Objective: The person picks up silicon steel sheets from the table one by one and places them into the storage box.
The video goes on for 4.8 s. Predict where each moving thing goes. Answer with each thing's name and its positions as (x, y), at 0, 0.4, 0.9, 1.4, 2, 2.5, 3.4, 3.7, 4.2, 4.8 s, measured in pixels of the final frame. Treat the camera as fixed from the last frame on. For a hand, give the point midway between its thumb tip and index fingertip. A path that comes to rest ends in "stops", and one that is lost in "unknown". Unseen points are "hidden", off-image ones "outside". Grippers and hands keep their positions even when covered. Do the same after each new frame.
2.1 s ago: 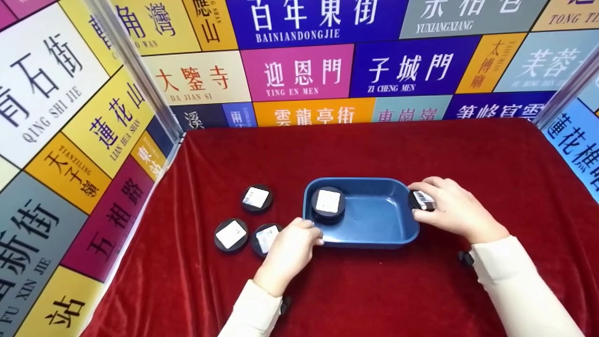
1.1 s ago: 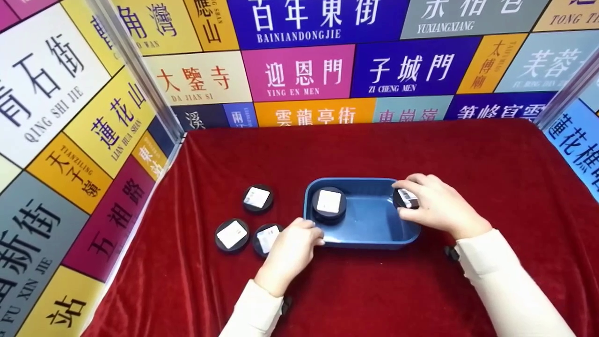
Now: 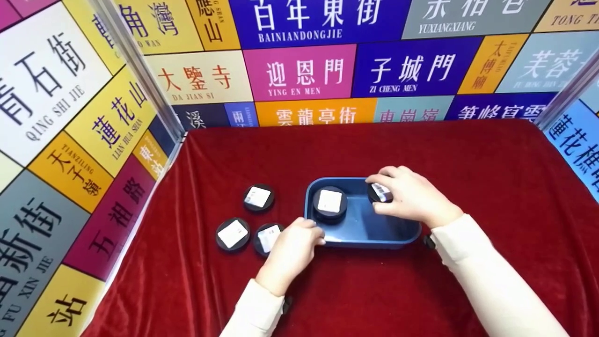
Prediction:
black round disc with white label: (379, 193) (367, 191) (350, 191) (342, 192) (332, 193) (328, 195) (324, 199) stops
right hand: (376, 189) (363, 188) (347, 188) (339, 189) (331, 191) (325, 193) (322, 198) stops

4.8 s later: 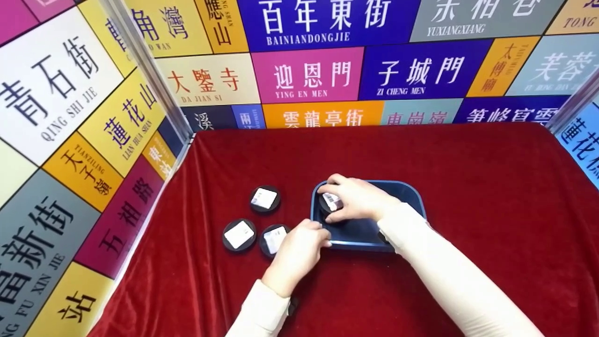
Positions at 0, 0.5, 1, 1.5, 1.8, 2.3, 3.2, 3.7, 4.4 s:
right hand: (328, 203) (328, 202) (334, 193) (351, 187) (357, 189) (369, 194) (388, 209) (400, 222) (413, 237)

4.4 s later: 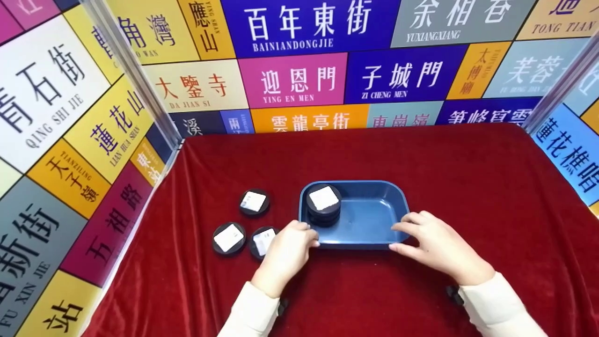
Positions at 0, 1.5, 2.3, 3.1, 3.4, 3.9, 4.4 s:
left hand: (321, 238) (322, 238) (324, 236) (323, 236) (323, 235) (310, 226) (301, 226)

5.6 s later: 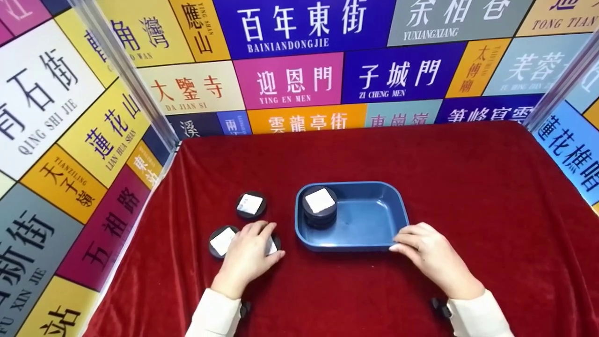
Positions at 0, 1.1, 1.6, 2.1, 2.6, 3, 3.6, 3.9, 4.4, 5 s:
black round disc with white label: (271, 245) (270, 246) (273, 246) (274, 242) (275, 240) (277, 236) (280, 233) (284, 231) (288, 227) (297, 227)
left hand: (285, 233) (284, 240) (286, 239) (287, 235) (290, 233) (292, 229) (297, 226) (301, 224) (306, 220) (313, 221)

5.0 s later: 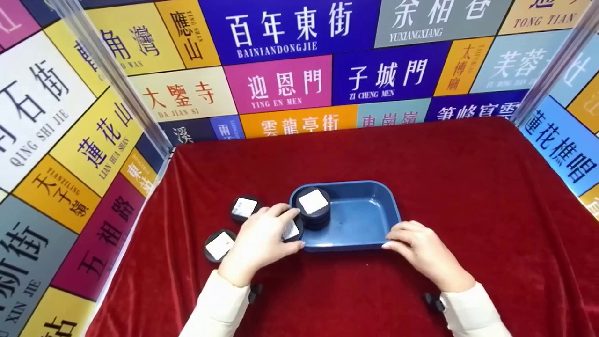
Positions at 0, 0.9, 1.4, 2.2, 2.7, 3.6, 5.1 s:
black round disc with white label: (291, 228) (306, 224) (317, 221) (329, 219) (336, 218) (346, 213) (358, 199)
left hand: (307, 222) (322, 218) (333, 217) (345, 216) (352, 216) (363, 211) (374, 199)

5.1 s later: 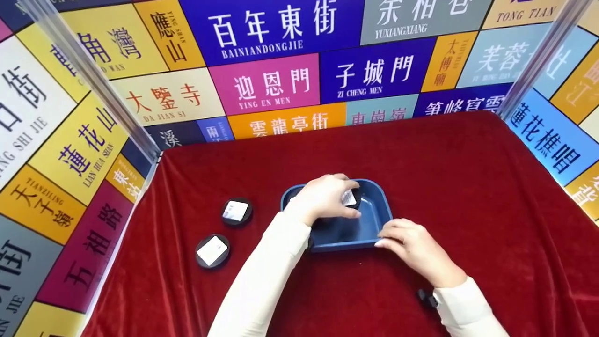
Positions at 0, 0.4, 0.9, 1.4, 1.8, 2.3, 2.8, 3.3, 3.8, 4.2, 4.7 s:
black round disc with white label: (349, 198) (357, 198) (358, 195) (361, 198) (362, 202) (362, 204) (361, 207) stops
left hand: (365, 197) (372, 198) (374, 197) (377, 199) (379, 202) (378, 204) (376, 208) (376, 210) stops

